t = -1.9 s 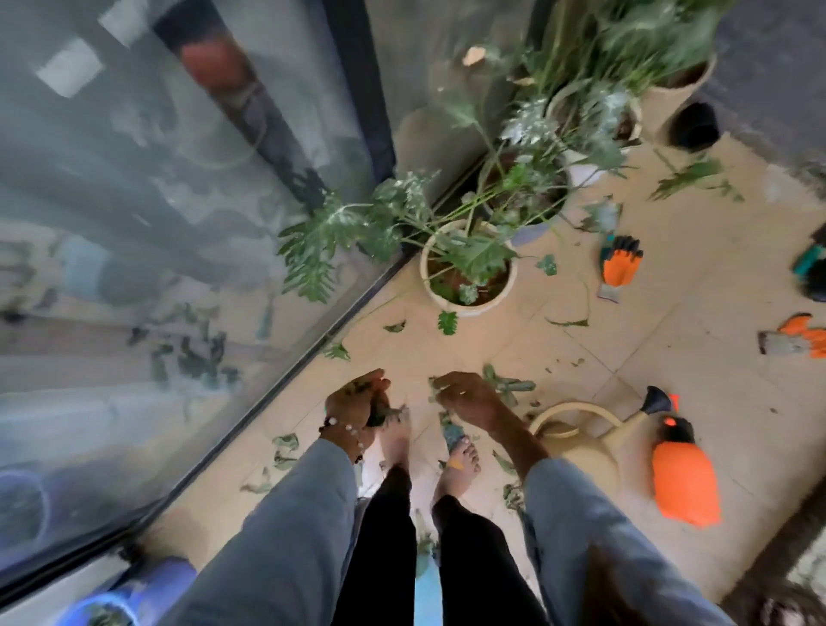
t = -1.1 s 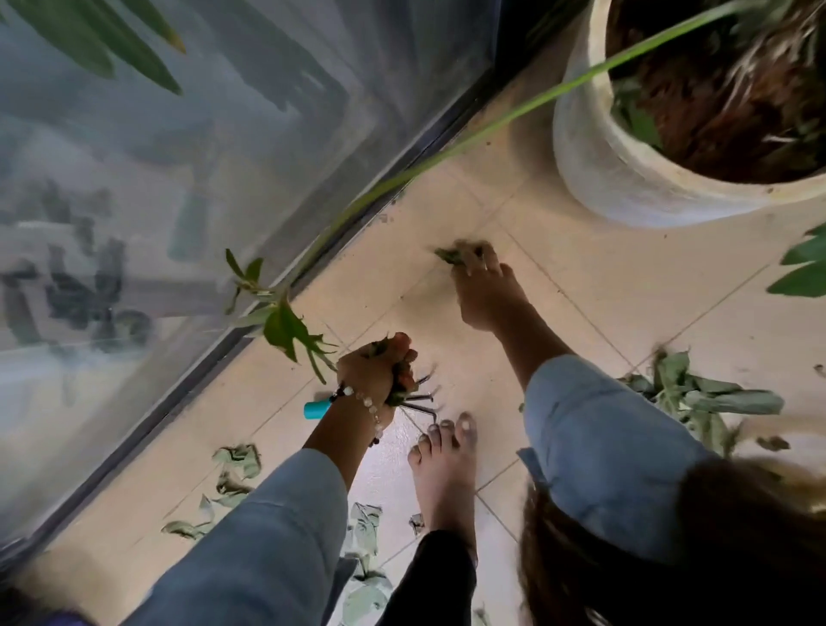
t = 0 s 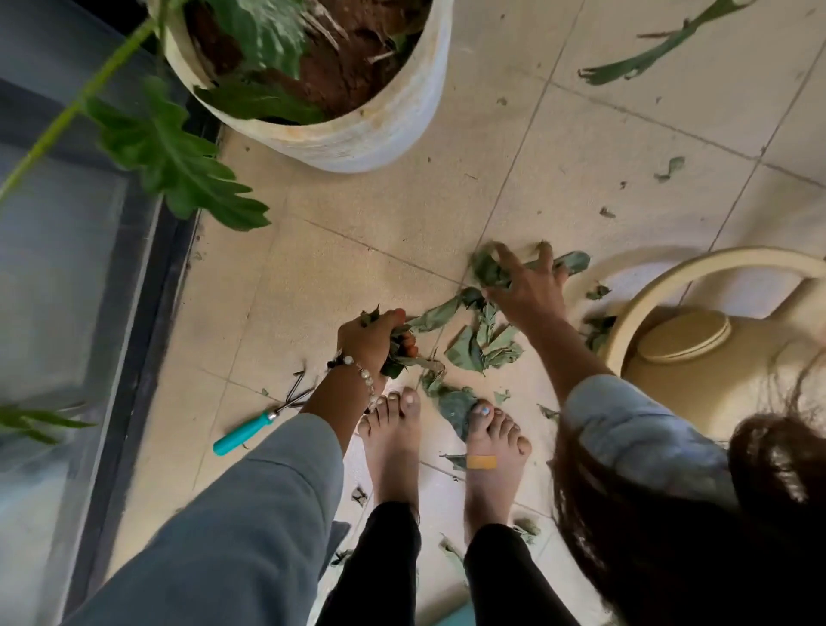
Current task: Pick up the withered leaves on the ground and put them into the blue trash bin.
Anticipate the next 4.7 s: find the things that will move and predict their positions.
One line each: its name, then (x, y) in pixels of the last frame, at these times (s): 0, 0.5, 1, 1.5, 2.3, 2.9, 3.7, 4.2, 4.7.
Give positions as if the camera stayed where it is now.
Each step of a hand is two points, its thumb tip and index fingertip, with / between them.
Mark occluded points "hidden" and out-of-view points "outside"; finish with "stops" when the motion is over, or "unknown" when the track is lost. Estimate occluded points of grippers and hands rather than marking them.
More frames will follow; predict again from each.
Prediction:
bunch of withered leaves: (400, 350) (425, 339) (407, 369) (359, 383) (354, 403) (259, 455) hidden hidden hidden
left hand: (405, 319)/(404, 329) (433, 315)/(434, 316) (400, 337)/(403, 345) (359, 357)/(358, 356) (353, 375)/(349, 378) (244, 390)/(243, 404) unknown
right hand: (488, 288)/(499, 249) (514, 270)/(519, 260) (442, 336)/(431, 333) (396, 344)/(398, 306) (422, 373)/(420, 371) (268, 449)/(217, 439) unknown

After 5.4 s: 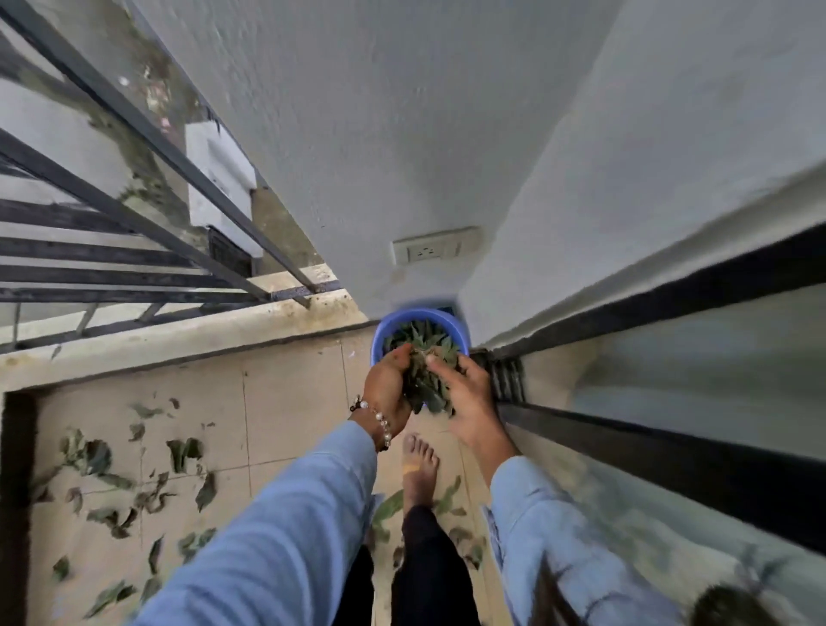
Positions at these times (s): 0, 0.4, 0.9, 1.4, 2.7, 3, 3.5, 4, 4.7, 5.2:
bunch of withered leaves: (425, 377) (415, 356) (408, 356) hidden hidden hidden hidden hidden hidden hidden
left hand: (411, 355)/(427, 357) (383, 332)/(408, 338) (368, 387)/(379, 381) (249, 488)/(267, 487) outside outside outside outside outside outside
right hand: (424, 361)/(428, 355) (430, 337)/(442, 342) (430, 383)/(428, 380) (300, 433)/(303, 451) outside outside outside outside outside outside

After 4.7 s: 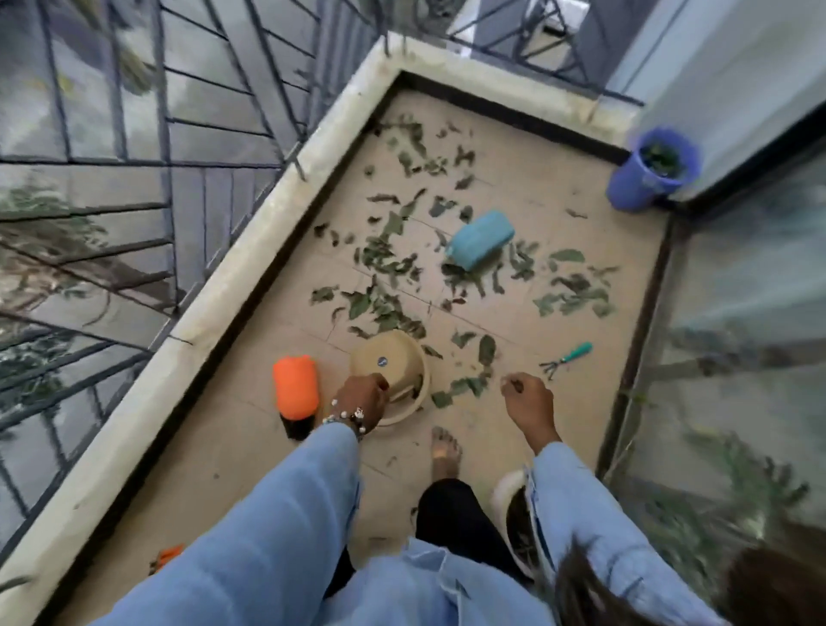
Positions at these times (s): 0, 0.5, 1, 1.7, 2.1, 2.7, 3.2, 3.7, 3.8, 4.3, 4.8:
bunch of withered leaves: (462, 388) (462, 388) (436, 398) (429, 403) (427, 400) (414, 390) (422, 399) (419, 397) (419, 397) (425, 396) (415, 391)
left hand: (384, 391)/(385, 385) (350, 415)/(353, 414) (403, 393)/(407, 394) (407, 399)/(410, 401) (434, 387)/(435, 398) (409, 386)/(421, 387) (429, 379)/(424, 394) (426, 379)/(423, 393) (426, 379)/(424, 393) (430, 378)/(434, 395) (415, 386)/(420, 386)
right hand: (505, 382)/(503, 385) (445, 446)/(441, 442) (437, 399)/(437, 395) (435, 406)/(435, 404) (424, 404)/(423, 400) (426, 414)/(427, 410) (419, 394)/(418, 390) (446, 407)/(448, 399) (447, 407)/(447, 402) (421, 397)/(422, 392) (451, 391)/(453, 387)

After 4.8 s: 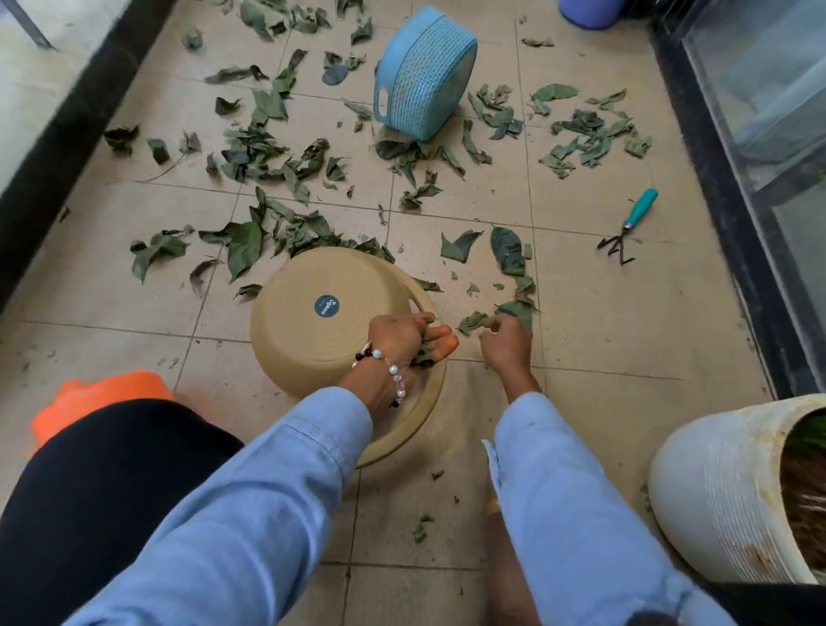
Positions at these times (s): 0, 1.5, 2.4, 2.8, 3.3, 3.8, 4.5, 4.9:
bunch of withered leaves: (423, 346) (441, 369) (426, 369) (424, 366) (425, 368) (378, 321) (354, 306) (346, 302)
left hand: (422, 333)/(435, 325) (452, 311)/(456, 339) (439, 308)/(445, 335) (435, 303)/(440, 331) (437, 304)/(445, 335) (375, 271)/(388, 281) (348, 241)/(366, 267) (350, 235)/(368, 263)
right hand: (486, 331)/(486, 324) (440, 360)/(433, 347) (495, 367)/(484, 362) (499, 337)/(500, 325) (488, 370)/(477, 365) (416, 259)/(428, 240) (480, 319)/(471, 313) (428, 333)/(423, 324)

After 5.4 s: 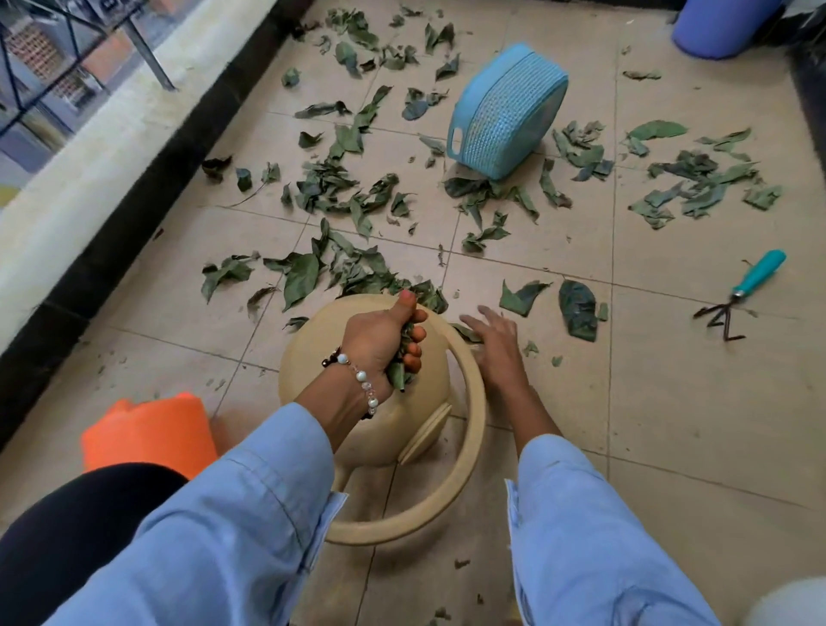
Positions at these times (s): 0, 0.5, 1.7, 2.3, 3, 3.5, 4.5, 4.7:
bunch of withered leaves: (401, 359) (406, 366) (431, 339) (450, 322) (480, 300) (486, 305) (490, 318) (497, 329)
left hand: (412, 291)/(426, 319) (421, 303)/(431, 333) (433, 324)/(448, 301) (461, 284)/(474, 284) (487, 277)/(487, 278) (490, 280)/(498, 280) (485, 307)/(499, 295) (499, 304)/(509, 303)
right hand: (467, 344)/(465, 322) (525, 367)/(521, 351) (512, 334)/(503, 321) (510, 370)/(501, 362) (533, 297)/(532, 282) (522, 289)/(525, 278) (538, 357)/(526, 348) (570, 360)/(556, 348)

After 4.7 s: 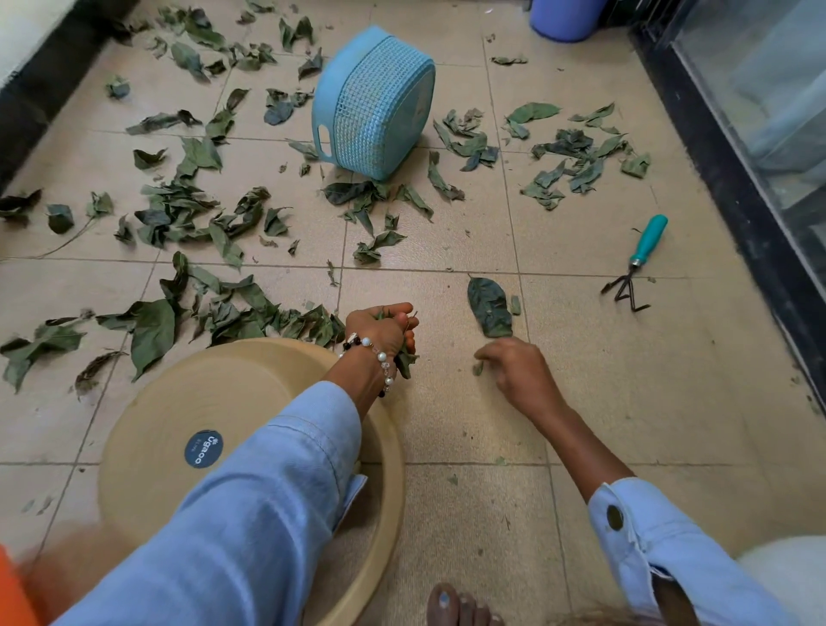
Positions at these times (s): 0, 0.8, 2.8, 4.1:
bunch of withered leaves: (404, 351) (443, 367) hidden outside
left hand: (402, 322)/(412, 317) (444, 317)/(450, 338) unknown
right hand: (492, 367)/(476, 356) (458, 348)/(443, 339) unknown

